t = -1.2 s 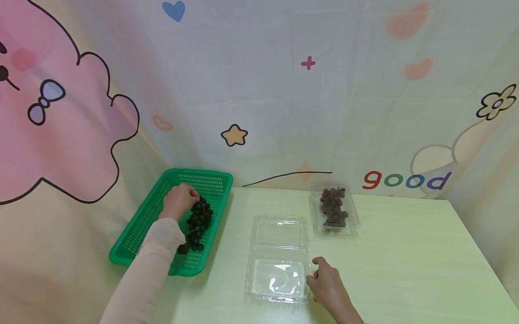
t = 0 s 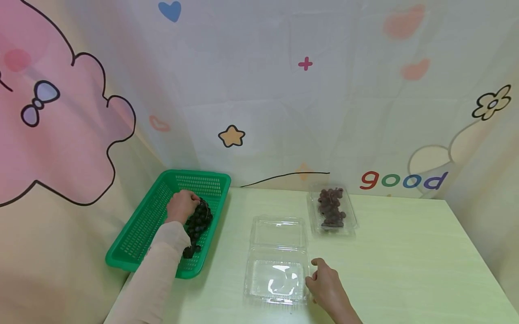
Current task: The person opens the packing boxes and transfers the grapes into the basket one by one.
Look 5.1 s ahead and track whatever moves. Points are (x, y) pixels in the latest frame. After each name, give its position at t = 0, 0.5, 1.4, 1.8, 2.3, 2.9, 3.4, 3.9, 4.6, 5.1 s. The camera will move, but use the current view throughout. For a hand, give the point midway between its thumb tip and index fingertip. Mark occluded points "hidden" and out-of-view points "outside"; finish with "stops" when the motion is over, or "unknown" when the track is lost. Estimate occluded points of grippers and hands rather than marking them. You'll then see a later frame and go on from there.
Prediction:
left hand: (206, 198) (207, 198) (210, 199) (210, 200) (211, 199) (209, 196) (212, 197) (215, 204) (218, 219) (218, 230)

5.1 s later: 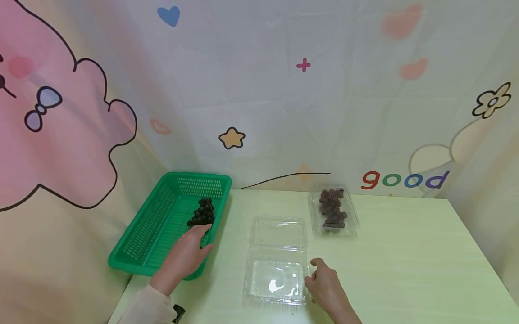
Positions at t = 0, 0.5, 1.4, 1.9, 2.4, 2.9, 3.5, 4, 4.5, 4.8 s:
empty open clear clamshell box: (277, 261) (277, 261) (277, 261) (276, 257) (276, 248) (277, 242) (275, 234) (273, 228) (273, 225) (272, 224)
left hand: (219, 231) (218, 241) (216, 249) stops
right hand: (310, 263) (309, 263) (309, 262) (309, 258) (308, 249) (307, 243) (305, 235) (303, 229) (302, 226) (301, 225)

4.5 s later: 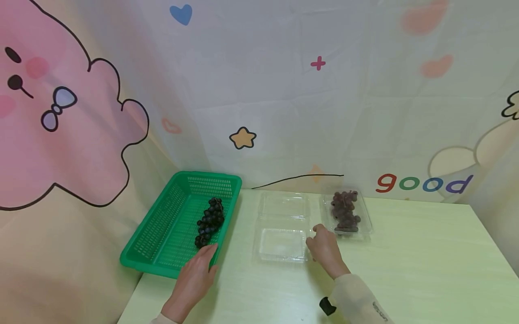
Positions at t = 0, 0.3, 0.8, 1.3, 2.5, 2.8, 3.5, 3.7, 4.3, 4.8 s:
right hand: (313, 229) (312, 228) (311, 227) (310, 225) (315, 225) (321, 222) (332, 216) (336, 213) (349, 210) (356, 209)

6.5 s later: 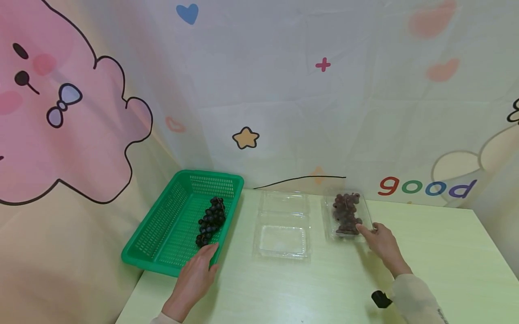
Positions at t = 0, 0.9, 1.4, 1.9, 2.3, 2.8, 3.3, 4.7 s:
clear box of red grapes: (348, 215) (347, 215) (348, 221) (349, 227) (350, 232) (351, 238) (352, 244) (355, 259)
right hand: (362, 219) (364, 221) (364, 226) (366, 233) (367, 238) (370, 244) (371, 250) (374, 267)

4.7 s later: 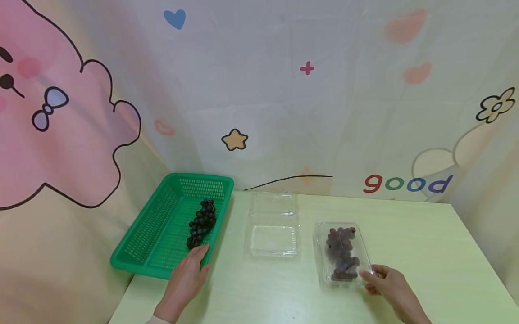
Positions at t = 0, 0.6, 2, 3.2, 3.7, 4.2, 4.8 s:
clear box of red grapes: (342, 254) (344, 262) (343, 274) (344, 278) (343, 280) (343, 282) (343, 286)
left hand: (216, 249) (216, 249) (216, 249) (264, 257) (297, 277) (314, 289) (318, 292)
right hand: (361, 261) (360, 273) (361, 287) (359, 293) (360, 295) (360, 297) (359, 300)

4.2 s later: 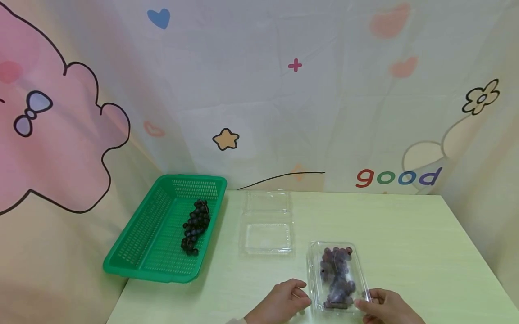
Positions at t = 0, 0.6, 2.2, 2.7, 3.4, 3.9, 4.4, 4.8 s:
clear box of red grapes: (337, 277) (337, 280) hidden (336, 288) (335, 290) stops
left hand: (309, 285) (313, 288) (312, 296) (315, 298) (307, 284) (301, 275) stops

